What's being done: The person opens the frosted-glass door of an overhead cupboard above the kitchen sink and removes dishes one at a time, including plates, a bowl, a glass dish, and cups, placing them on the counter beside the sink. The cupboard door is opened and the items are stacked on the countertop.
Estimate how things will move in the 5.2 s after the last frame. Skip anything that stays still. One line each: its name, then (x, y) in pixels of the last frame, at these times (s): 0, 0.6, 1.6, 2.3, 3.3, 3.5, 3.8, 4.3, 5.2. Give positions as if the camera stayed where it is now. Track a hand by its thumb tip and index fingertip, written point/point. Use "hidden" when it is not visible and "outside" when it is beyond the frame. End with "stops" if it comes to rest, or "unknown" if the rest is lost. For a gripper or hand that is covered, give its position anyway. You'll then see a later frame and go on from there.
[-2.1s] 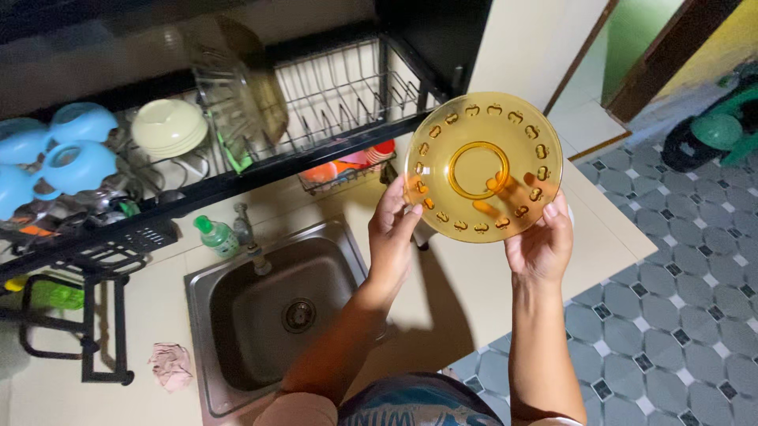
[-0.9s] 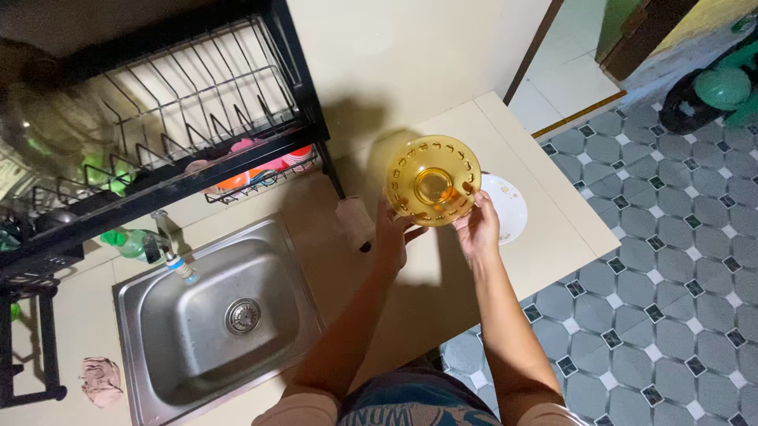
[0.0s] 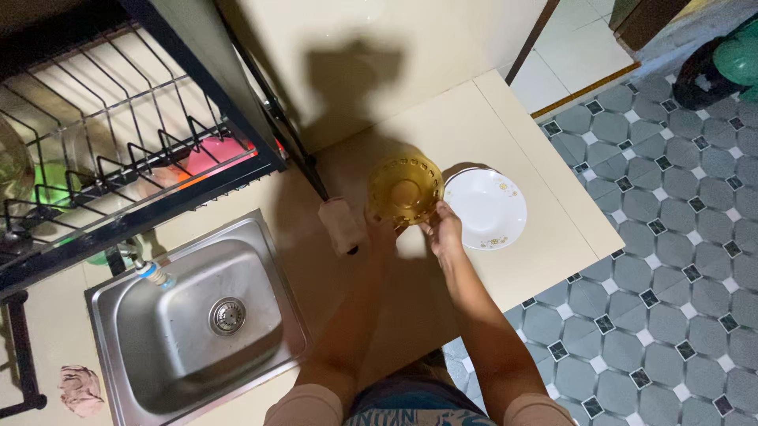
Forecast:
amber patterned glass bowl: (405, 191) (400, 192) (404, 190) (422, 172) stops
left hand: (394, 208)/(371, 192) (389, 208)/(367, 196) (402, 205)/(373, 195) (417, 187)/(389, 179) (427, 196)/(411, 183) (427, 198)/(414, 181) (416, 196)/(410, 176) (345, 185)/(346, 170) (63, 147)/(66, 107)
right hand: (441, 197)/(430, 190) (425, 208)/(419, 195) (456, 220)/(441, 214) (478, 205)/(463, 203) (461, 203)/(463, 195) (461, 205)/(462, 191) (445, 200)/(448, 184) (383, 190)/(382, 169) (121, 105)/(128, 40)

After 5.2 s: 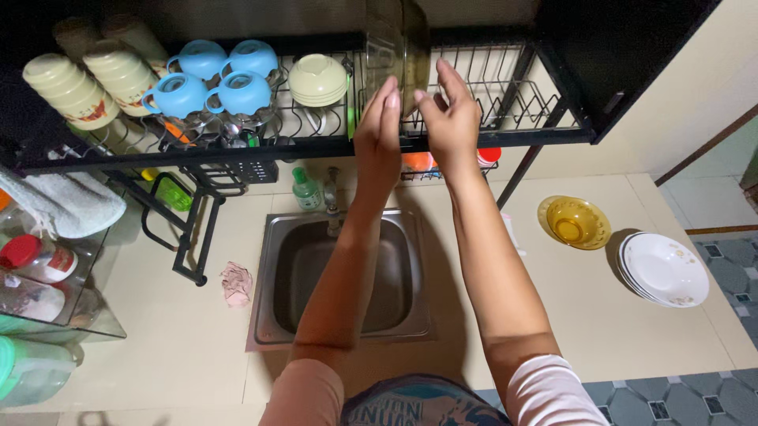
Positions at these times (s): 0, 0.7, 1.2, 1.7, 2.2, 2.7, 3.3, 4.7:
smoky brown glass bowl: (411, 53) (417, 44) (420, 36) (432, 24) (450, 24) (467, 51) (487, 100) (590, 236)
left hand: (390, 99)/(392, 79) (409, 74)/(413, 63) (410, 74)/(420, 61) (421, 72)/(433, 57) (456, 78)/(462, 56) (497, 110)/(506, 79) (505, 168)/(515, 146) (524, 252)/(520, 219)
right hand: (417, 90)/(441, 56) (415, 66)/(438, 35) (419, 74)/(441, 38) (430, 69)/(458, 29) (464, 70)/(500, 18) (504, 93)/(535, 51) (532, 155)/(547, 121) (645, 268)/(629, 244)

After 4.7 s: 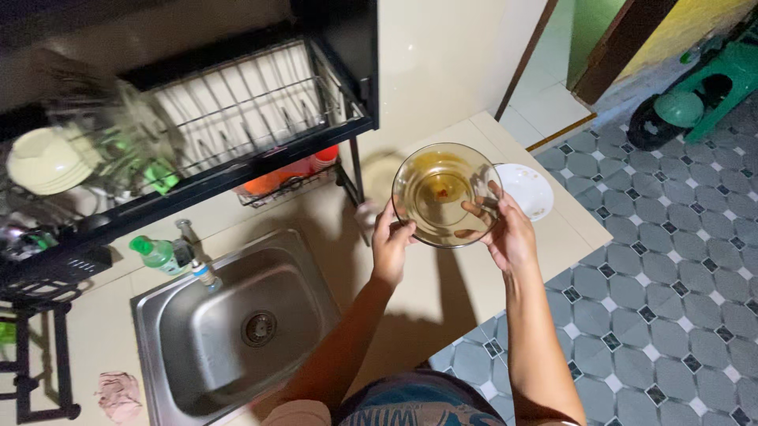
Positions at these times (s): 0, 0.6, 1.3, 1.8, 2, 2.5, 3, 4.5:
smoky brown glass bowl: (448, 194) (441, 192) (433, 195) (433, 197) (432, 199) (432, 201) (432, 199) (439, 180)
left hand: (412, 225)/(397, 195) (416, 210)/(409, 188) (413, 208)/(411, 200) (408, 210)/(405, 213) (407, 210)/(405, 212) (410, 201)/(401, 190) (411, 202)/(402, 190) (404, 214)/(397, 193)
right hand: (505, 201)/(489, 183) (484, 199)/(473, 194) (465, 205)/(455, 199) (456, 210)/(449, 203) (456, 214)/(449, 202) (455, 217)/(448, 204) (452, 215)/(447, 204) (427, 217)/(425, 189)

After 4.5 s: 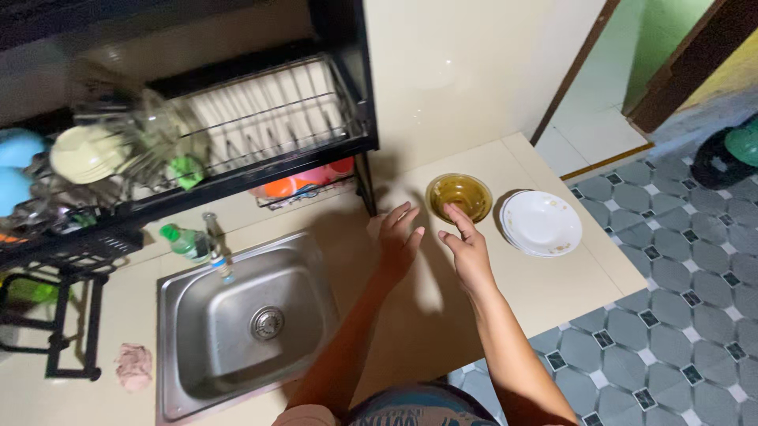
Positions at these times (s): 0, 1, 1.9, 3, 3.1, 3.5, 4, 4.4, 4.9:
clear embossed glass bowl: (144, 133) (144, 133) (181, 108) (156, 81) (154, 85) (183, 100) (249, 143) (333, 180) (421, 208)
left hand: (421, 229)/(416, 208) (259, 215)/(239, 191) (211, 146)/(194, 120) (200, 137)/(197, 109) (205, 142)/(201, 111) (260, 166)/(246, 131) (258, 192)/(230, 166) (309, 212)/(297, 182) (381, 235)/(368, 206)
right hand: (442, 236)/(444, 207) (304, 217)/(296, 180) (214, 133)/(232, 86) (214, 121)/(232, 61) (223, 123)/(240, 62) (280, 138)/(313, 87) (348, 176)/(364, 136) (408, 219)/(412, 181) (488, 247)/(484, 217)

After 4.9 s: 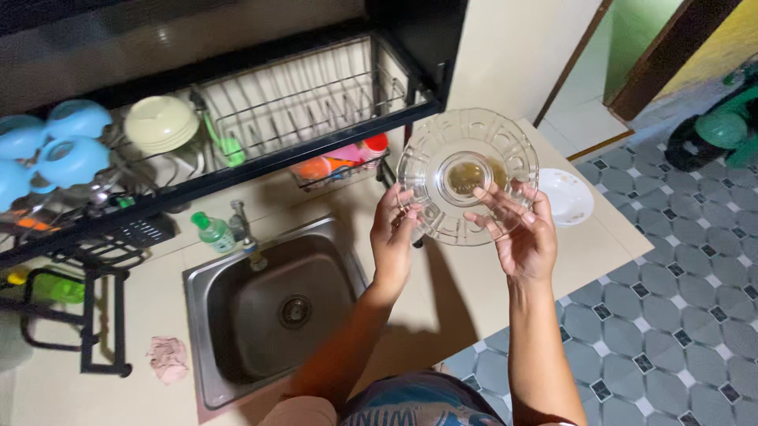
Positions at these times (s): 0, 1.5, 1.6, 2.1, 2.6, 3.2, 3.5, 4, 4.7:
clear embossed glass bowl: (468, 176) (482, 181) (480, 182) (473, 189) (470, 189) (470, 191) (470, 190) (472, 187) (482, 178)
left hand: (412, 214)/(397, 187) (447, 191)/(437, 178) (448, 194)/(438, 178) (440, 196)/(435, 183) (441, 200)/(437, 188) (441, 200)/(434, 192) (440, 198)/(436, 188) (441, 198)/(435, 191) (440, 210)/(436, 196)
right hand: (526, 213)/(517, 187) (510, 203)/(504, 194) (506, 203)/(501, 195) (497, 207)/(491, 201) (489, 207)/(483, 203) (486, 209)/(481, 205) (485, 210)/(481, 207) (484, 211)/(488, 200) (465, 208)/(465, 190)

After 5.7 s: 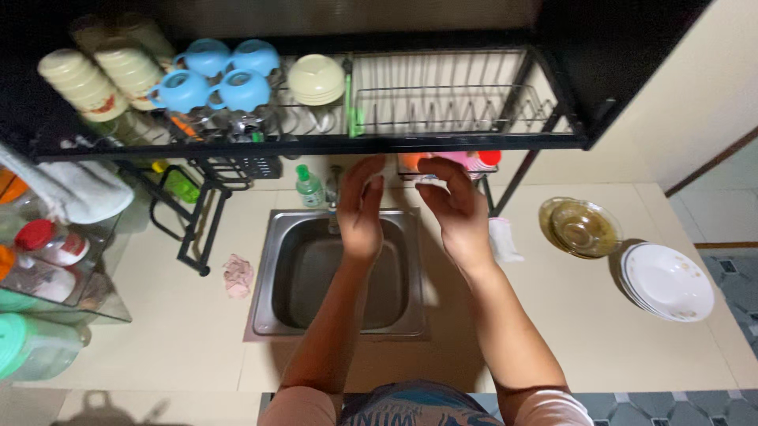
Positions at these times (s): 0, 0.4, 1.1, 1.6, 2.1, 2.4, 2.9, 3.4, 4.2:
stack of small cream bowls: (316, 79) (316, 79) (316, 79) (329, 78) (340, 78) (340, 79) (336, 78) (339, 79) (332, 69)
left hand: (377, 182)/(379, 161) (316, 139)/(320, 115) (292, 92)/(301, 74) (312, 85)/(323, 71) (316, 82)/(325, 72) (317, 79)/(330, 73) (319, 75)/(323, 70) (318, 79)/(322, 71) (318, 64)/(349, 58)
right hand: (426, 190)/(424, 166) (374, 138)/(368, 115) (345, 102)/(335, 76) (355, 99)/(341, 68) (352, 103)/(341, 66) (352, 99)/(342, 67) (344, 110)/(333, 67) (339, 92)/(337, 69) (347, 87)/(340, 42)

